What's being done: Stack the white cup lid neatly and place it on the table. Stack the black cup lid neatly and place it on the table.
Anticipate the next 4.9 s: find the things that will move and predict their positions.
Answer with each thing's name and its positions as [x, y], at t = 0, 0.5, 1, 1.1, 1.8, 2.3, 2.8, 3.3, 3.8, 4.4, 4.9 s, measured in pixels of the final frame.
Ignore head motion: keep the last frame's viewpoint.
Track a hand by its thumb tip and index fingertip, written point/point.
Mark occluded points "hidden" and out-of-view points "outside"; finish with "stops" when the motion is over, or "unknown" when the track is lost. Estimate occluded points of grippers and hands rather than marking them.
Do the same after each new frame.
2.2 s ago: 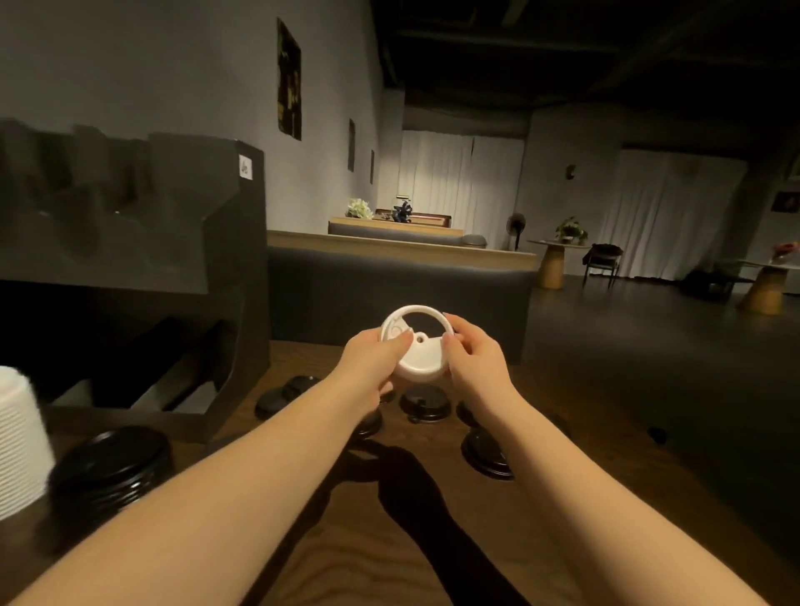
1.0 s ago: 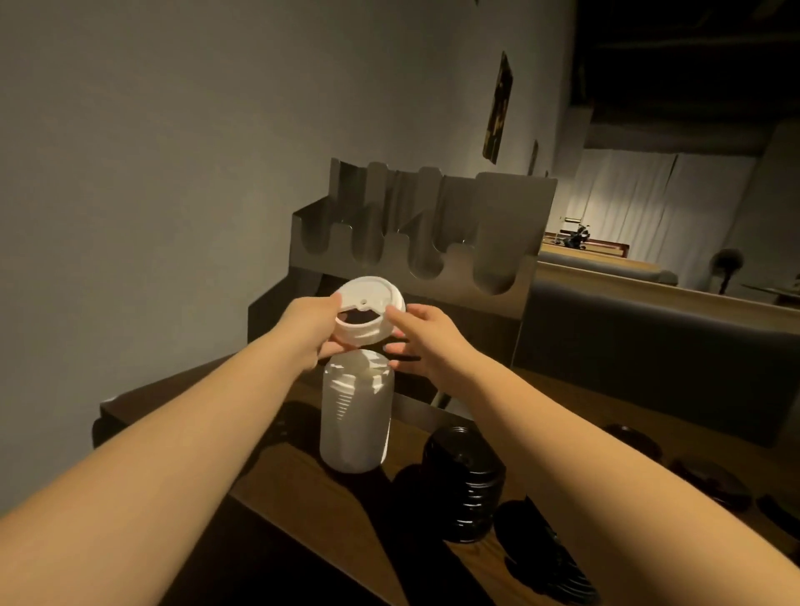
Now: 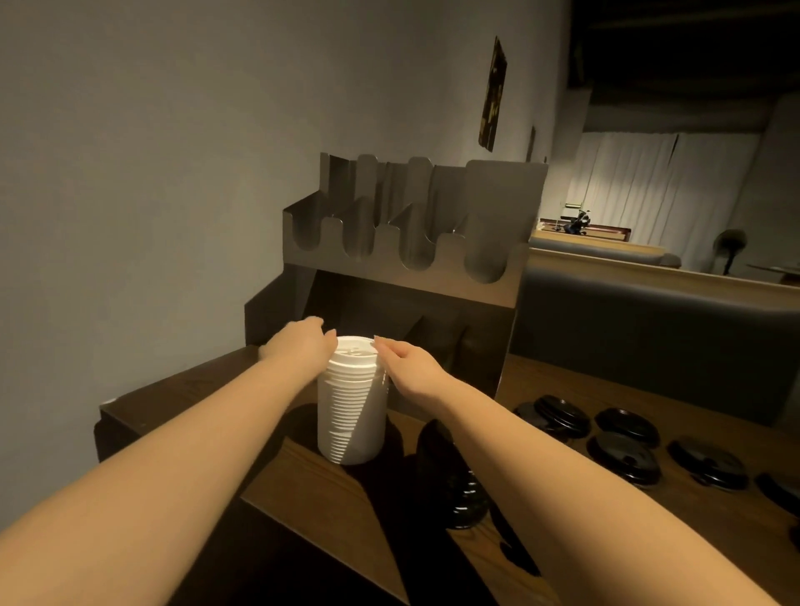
black flip-tab cup lid: outside outside outside outside outside outside outside [799, 551] outside [785, 482] [780, 492]
left hand: [329, 329]/[314, 321] [351, 335]/[346, 327] [428, 308]/[428, 298] [493, 323]/[482, 305] [774, 472]/[741, 451] [745, 502]/[728, 470] [779, 530]/[758, 505] [687, 483]/[643, 450] [634, 454]/[592, 423] [677, 410]/[645, 388] [661, 434]/[616, 400]
right hand: [373, 338]/[370, 334] [391, 384]/[375, 347] [449, 324]/[439, 316] [494, 325]/[469, 334] [783, 503]/[777, 480] [791, 543]/outside outside outside outside outside outside

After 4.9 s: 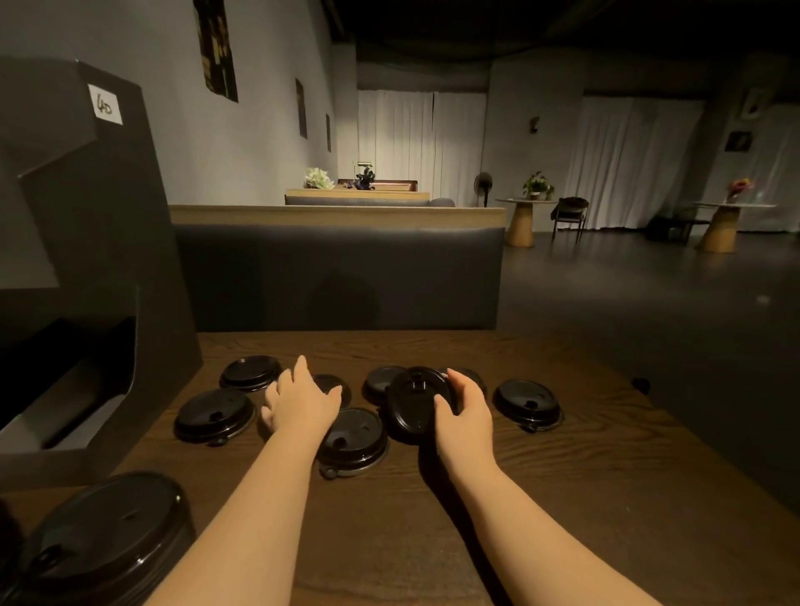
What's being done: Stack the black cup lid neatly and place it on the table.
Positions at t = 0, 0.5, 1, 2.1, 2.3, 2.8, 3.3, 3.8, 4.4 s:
black flip-tab cup lid: [419, 402] [460, 379] [430, 378] [424, 380] [421, 386] [435, 387] [417, 386] [413, 391] [425, 386]
black flip-tab cup lid: [325, 391] [337, 387] [364, 375] [398, 374] [410, 376] [428, 386] [417, 383] [412, 393] [425, 387]
black flip-tab cup lid: [250, 372] [250, 372] [250, 372] [250, 372] [250, 372] [250, 372] [250, 372] [250, 372] [283, 371]
left hand: [336, 381]/[299, 357] [356, 388]/[308, 359] [358, 386]/[359, 366] [372, 390]/[380, 359] [381, 389]/[388, 361] [407, 384]/[423, 368] [403, 372]/[405, 349] [306, 394]/[269, 369] [312, 374]/[296, 371]
right hand: [437, 395]/[445, 365] [481, 383]/[490, 363] [451, 383]/[462, 362] [448, 381]/[453, 366] [445, 378]/[452, 357] [458, 372]/[465, 366] [433, 376]/[453, 358] [424, 383]/[436, 377] [437, 377]/[447, 373]

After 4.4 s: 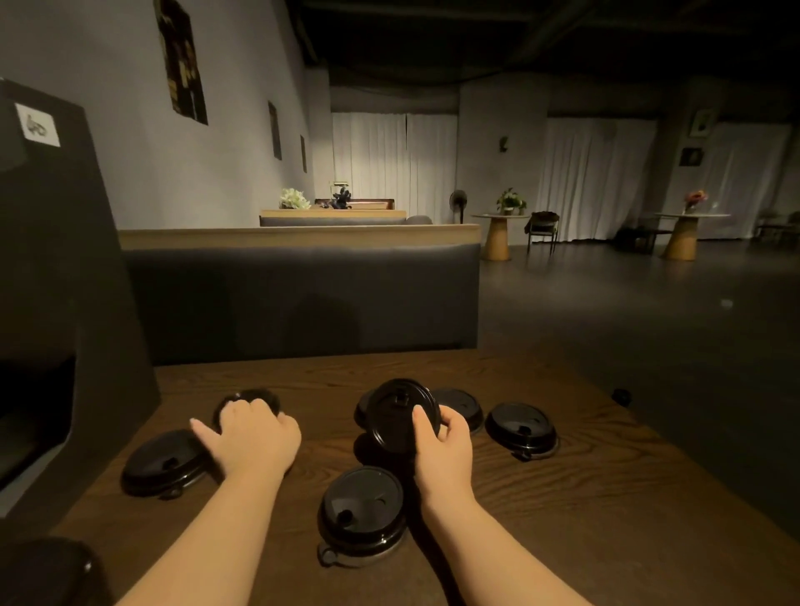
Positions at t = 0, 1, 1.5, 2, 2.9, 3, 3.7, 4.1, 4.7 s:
black flip-tab cup lid: [401, 415] [407, 405] [380, 426] [362, 438] [357, 430] [354, 429] [203, 401] outside outside
black flip-tab cup lid: [401, 416] [402, 406] [377, 427] hidden hidden hidden hidden hidden hidden
black flip-tab cup lid: [248, 407] [323, 426] [327, 447] [327, 436] [347, 440] [345, 440] hidden hidden hidden
left hand: [279, 409]/[262, 406] [349, 454]/[294, 377] [311, 419]/[315, 402] [309, 424]/[334, 407] [351, 418]/[355, 402] [357, 424]/[350, 397] [186, 403]/[195, 381] outside outside
right hand: [413, 406]/[423, 402] [427, 403]/[413, 409] [400, 414]/[383, 413] [382, 419]/[366, 413] [376, 411]/[379, 380] [374, 410]/[379, 381] [223, 380]/[229, 378] outside/[35, 403] outside

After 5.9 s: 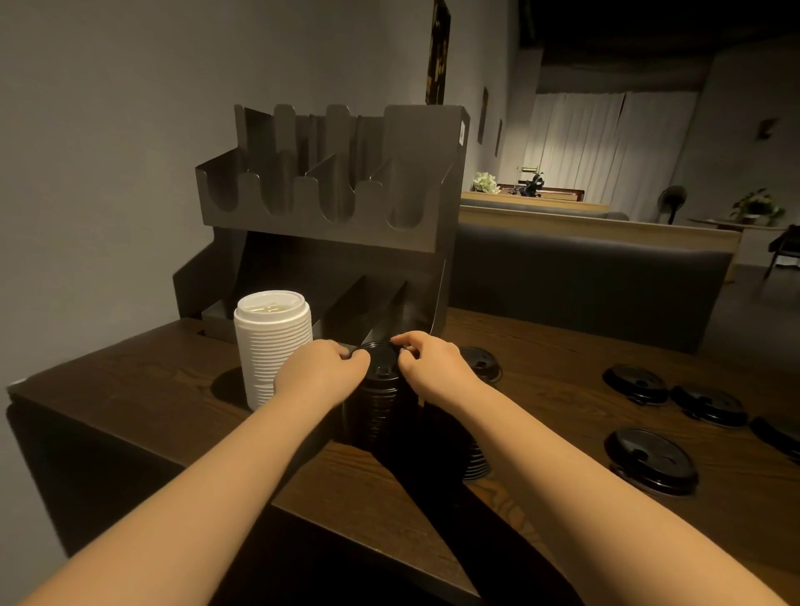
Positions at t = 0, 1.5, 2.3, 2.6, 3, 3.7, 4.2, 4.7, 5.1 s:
black flip-tab cup lid: [379, 362] [362, 358] stops
black sip-hole cup lid: [650, 460] hidden [688, 414] [698, 430] [632, 392] [683, 420] [700, 428] [620, 374] [620, 379]
black sip-hole cup lid: [779, 435] [779, 435] [728, 434] [711, 447] [709, 441] [669, 418] [669, 427] [592, 366] [594, 373]
black sip-hole cup lid: [709, 404] [709, 404] [709, 404] [709, 404] [709, 404] [709, 404] [709, 404] [698, 393] [695, 422]
left hand: [358, 346]/[349, 356] [684, 439]/[620, 397] [700, 450]/[652, 378] [696, 414]/[657, 382] [613, 384]/[591, 373] [662, 397]/[666, 401] [664, 386]/[684, 403] [609, 366]/[598, 354] [609, 369]/[598, 365]
right hand: [398, 348]/[387, 335] [700, 384]/[683, 405] [753, 434]/[759, 403] [740, 439]/[745, 430] [738, 452]/[747, 421] [688, 438]/[707, 384] [690, 446]/[701, 392] [703, 397]/[709, 385] [701, 399]/[712, 392]

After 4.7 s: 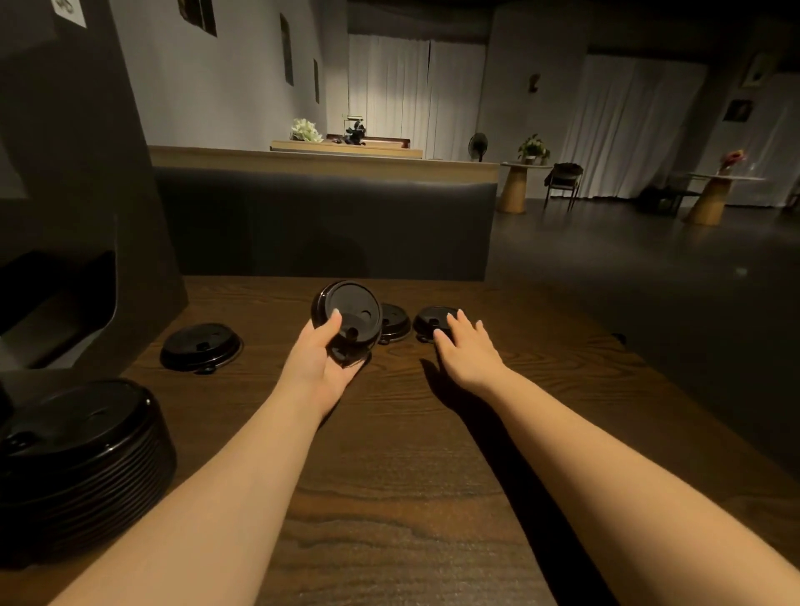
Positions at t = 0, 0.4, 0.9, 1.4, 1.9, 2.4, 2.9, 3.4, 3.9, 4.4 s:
black sip-hole cup lid: [346, 325] [351, 331] [363, 341] hidden hidden hidden hidden hidden hidden hidden
black sip-hole cup lid: [349, 317] [349, 320] [361, 330] [368, 340] [372, 354] [313, 329] hidden hidden hidden hidden
black sip-hole cup lid: [436, 324] [432, 354] [415, 349] [385, 335] [386, 351] [324, 318] [117, 358] [100, 379] [104, 389] [119, 398]
left hand: [339, 318]/[337, 305] [341, 321]/[342, 317] [339, 317]/[344, 324] [360, 331]/[380, 333] [369, 336]/[381, 332] [304, 274]/[297, 309] [133, 285]/[117, 334] [121, 334]/[78, 371] [133, 342]/[84, 369] [148, 345]/[109, 377]
right hand: [436, 328]/[448, 312] [431, 331]/[446, 320] [391, 362]/[410, 311] [355, 349]/[398, 292] [406, 312]/[377, 324] [339, 308]/[332, 300] [151, 342]/[159, 330] [105, 354]/[120, 357] [125, 367]/[125, 359] [103, 382]/[137, 355]

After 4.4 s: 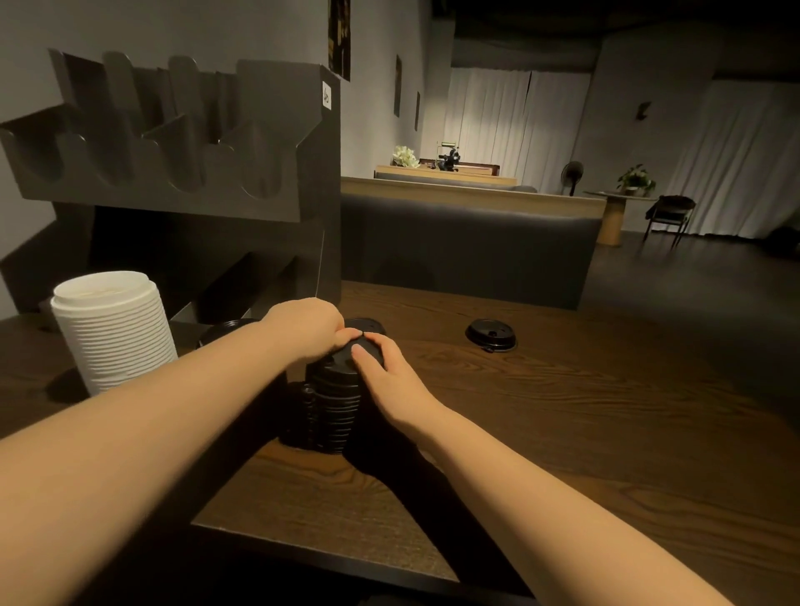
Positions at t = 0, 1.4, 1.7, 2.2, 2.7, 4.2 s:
black sip-hole cup lid: [491, 334] [505, 361] [527, 376] [531, 359] [513, 367] [372, 287]
black sip-hole cup lid: [365, 327] [456, 367] [468, 372] [487, 359] [505, 367] [372, 299]
left hand: [363, 326]/[333, 344] [456, 339]/[428, 321] [489, 361]/[457, 336] [482, 337]/[485, 345] [486, 338]/[510, 349] [388, 222]/[383, 260]
right hand: [353, 344]/[357, 332] [506, 367]/[515, 362] [512, 373]/[535, 378] [519, 359]/[544, 331] [506, 388]/[519, 327] [386, 274]/[382, 273]

